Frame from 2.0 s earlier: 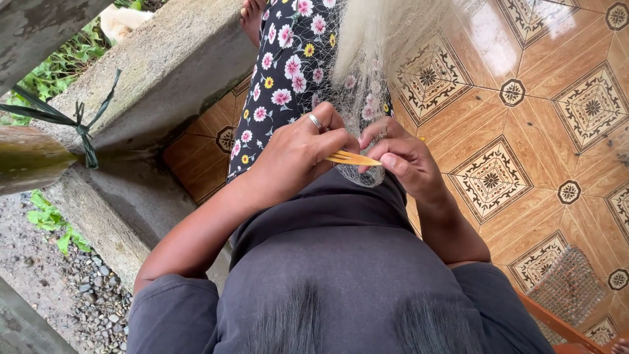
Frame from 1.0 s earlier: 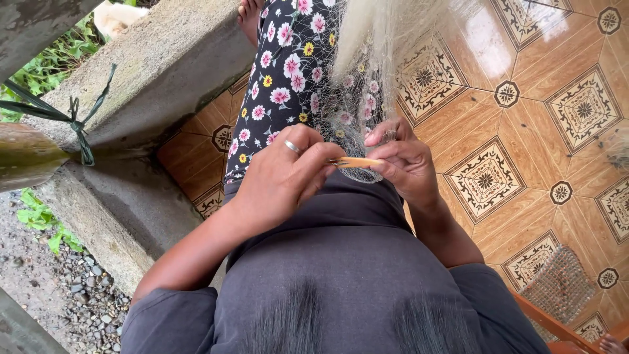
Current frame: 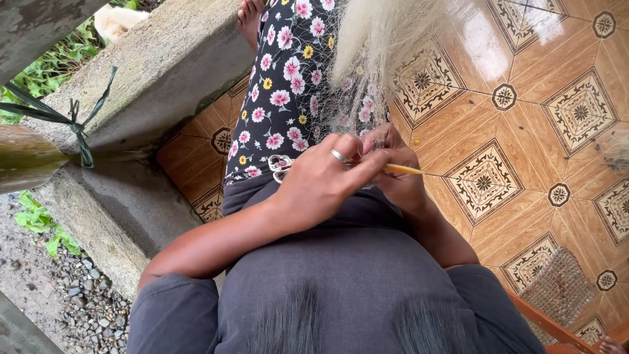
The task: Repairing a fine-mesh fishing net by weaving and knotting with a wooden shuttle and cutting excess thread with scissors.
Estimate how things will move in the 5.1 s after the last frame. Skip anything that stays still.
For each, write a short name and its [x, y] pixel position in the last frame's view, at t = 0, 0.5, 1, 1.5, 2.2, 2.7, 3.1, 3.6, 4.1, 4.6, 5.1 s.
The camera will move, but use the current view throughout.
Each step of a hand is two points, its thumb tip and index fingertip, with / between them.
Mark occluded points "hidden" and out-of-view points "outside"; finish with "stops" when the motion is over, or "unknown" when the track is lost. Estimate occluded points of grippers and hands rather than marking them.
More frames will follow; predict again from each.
wooden netting shuttle: [385, 168] [394, 266] [325, 232] [356, 246] [344, 215] [319, 195] [317, 162] [323, 174] [322, 185] [336, 165] [322, 192]
white fine-mesh fishing net: [366, 74] [361, 74] [362, 73] [359, 75] stops
left hand: [368, 164]/[382, 152] [398, 265]/[400, 260] [330, 238]/[346, 230] [351, 249]/[357, 240] [338, 214]/[334, 224] [319, 196]/[318, 194] [307, 162]/[312, 157] [322, 171]/[329, 167] [315, 178]/[325, 172] [328, 168]/[344, 150] [315, 194]/[324, 185]
right hand: [363, 175]/[360, 168] [369, 150]/[359, 149] [379, 143]/[368, 144] [364, 147]/[356, 146] [370, 138]/[362, 146] [367, 149]/[359, 156] [362, 161]/[351, 166] [360, 162]/[351, 164] [358, 161]/[349, 162] [346, 159]/[341, 156] [349, 153]/[342, 152]

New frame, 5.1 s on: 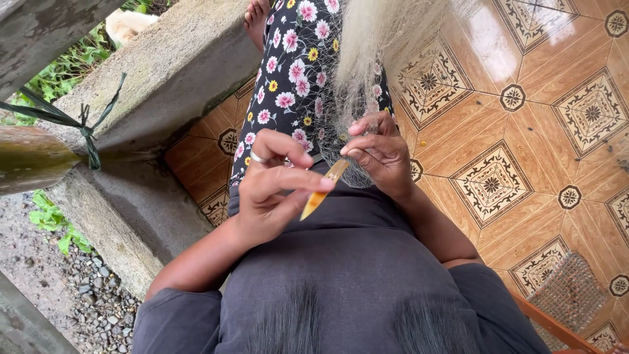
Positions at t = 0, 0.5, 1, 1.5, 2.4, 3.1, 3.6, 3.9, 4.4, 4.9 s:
wooden netting shuttle: [324, 189] [294, 161] [304, 222] [302, 186] [302, 200] [321, 198] [330, 195] stops
left hand: [317, 192]/[326, 182] [289, 171]/[299, 162] [331, 214]/[327, 210] [320, 181]/[325, 146] [327, 195]/[313, 194] [333, 201]/[327, 197] [341, 198]/[336, 193] stops
right hand: [352, 151]/[346, 151] [351, 148]/[345, 149] [349, 149]/[344, 147] [347, 149]/[341, 148] [346, 153]/[340, 151] [343, 158]/[337, 156] [342, 159]/[336, 158] [342, 162]/[336, 160] [357, 150]/[338, 162] [348, 146]/[339, 156]

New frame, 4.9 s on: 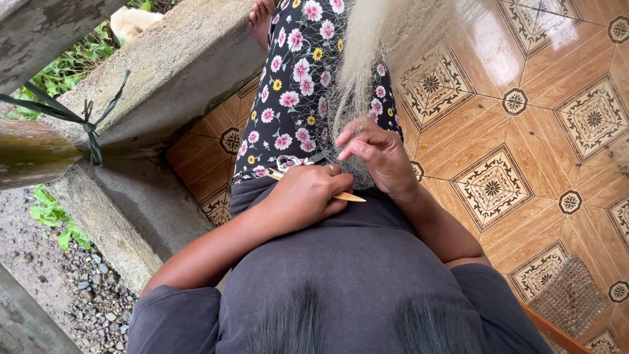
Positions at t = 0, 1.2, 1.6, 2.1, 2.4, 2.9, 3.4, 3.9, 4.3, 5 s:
wooden netting shuttle: [337, 196] [333, 207] [322, 191] [324, 193] [318, 188] [270, 164] [335, 155] [338, 158] stops
left hand: [345, 199]/[341, 193] [350, 199]/[333, 202] [342, 186]/[331, 186] [341, 190]/[328, 190] [336, 184]/[331, 180] [269, 187]/[294, 127] [325, 156]/[330, 150] [329, 158]/[334, 155] [331, 160]/[337, 157] [333, 162]/[333, 153]
right hand: [353, 146]/[343, 155] [351, 152]/[352, 152] [373, 151]/[363, 155] [364, 161]/[356, 164] [364, 168]/[361, 164] [360, 158]/[360, 154] [367, 163]/[364, 163] [365, 167]/[363, 164] [365, 165]/[364, 163] [388, 142]/[366, 156]

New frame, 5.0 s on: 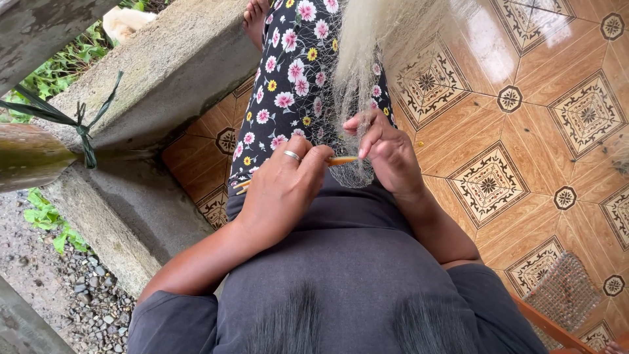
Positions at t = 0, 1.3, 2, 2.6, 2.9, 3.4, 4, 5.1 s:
wooden netting shuttle: [332, 161] [338, 178] [347, 154] [349, 154] [349, 150] [335, 153] [333, 158] [378, 152]
left hand: [329, 163]/[329, 154] [365, 188]/[348, 153] [337, 168]/[346, 151] [339, 168]/[348, 151] [338, 164]/[346, 149] [328, 155]/[328, 147] [329, 161]/[320, 160] [362, 147]/[363, 146]
right hand: [384, 143]/[363, 156] [356, 150]/[355, 149] [357, 147]/[357, 143] [359, 149]/[359, 145] [355, 149]/[357, 145] [357, 154]/[356, 148] [358, 157]/[357, 152] [346, 156]/[350, 152]

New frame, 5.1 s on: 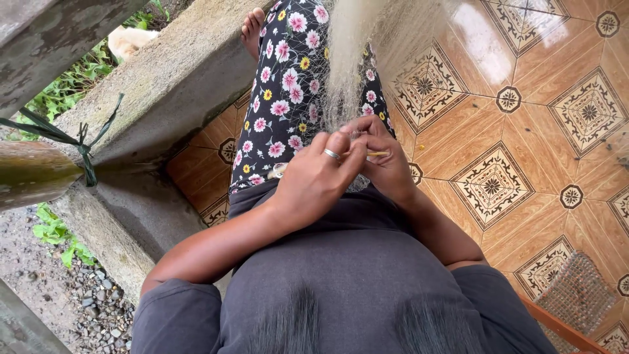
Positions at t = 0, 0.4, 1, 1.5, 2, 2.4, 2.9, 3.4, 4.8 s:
wooden netting shuttle: [371, 153] [378, 202] [335, 176] [340, 174] [409, 256] [406, 258] [319, 186] [347, 211] [329, 155]
white fine-mesh fishing net: [347, 74] [343, 75] [337, 79] [336, 82] [336, 83] [333, 76] [338, 75] [336, 74] [344, 74]
left hand: [355, 150]/[356, 148] [404, 241]/[405, 241] [320, 173]/[333, 163] [312, 178]/[331, 164] [396, 248]/[408, 244] [402, 258]/[413, 257] [341, 187]/[332, 144] [353, 198]/[352, 199] [323, 160]/[326, 138]
right hand: [341, 159]/[345, 155] [342, 141]/[341, 142] [347, 144]/[346, 149] [351, 148]/[349, 150] [331, 156]/[330, 154] [335, 139]/[333, 142] [346, 130]/[345, 131] [342, 135]/[341, 140] [349, 153]/[347, 152]

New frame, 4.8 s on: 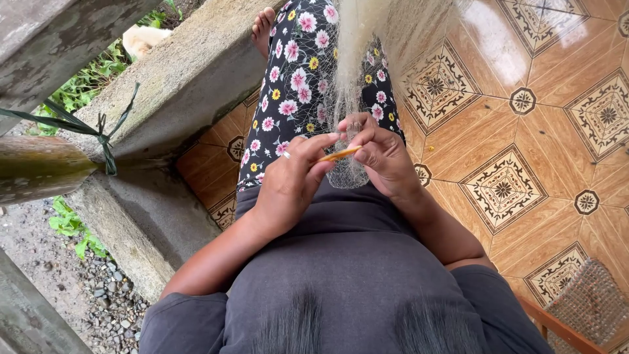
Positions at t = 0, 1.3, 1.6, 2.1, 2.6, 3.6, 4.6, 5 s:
wooden netting shuttle: [334, 155] [229, 204] [315, 159] [334, 207] [330, 222] [304, 207] [310, 217] [321, 220]
left hand: [329, 160]/[332, 138] [246, 201]/[253, 194] [333, 179]/[324, 142] [344, 204]/[339, 196] [351, 210]/[352, 202] [306, 209]/[312, 197] [325, 210]/[315, 213] [337, 212]/[323, 217]
right hand: [355, 153]/[353, 152] [345, 141]/[341, 142] [347, 137]/[345, 138] [346, 144]/[344, 143] [344, 144]/[342, 142] [341, 147]/[338, 145] [348, 153]/[346, 155] [350, 156]/[348, 155]

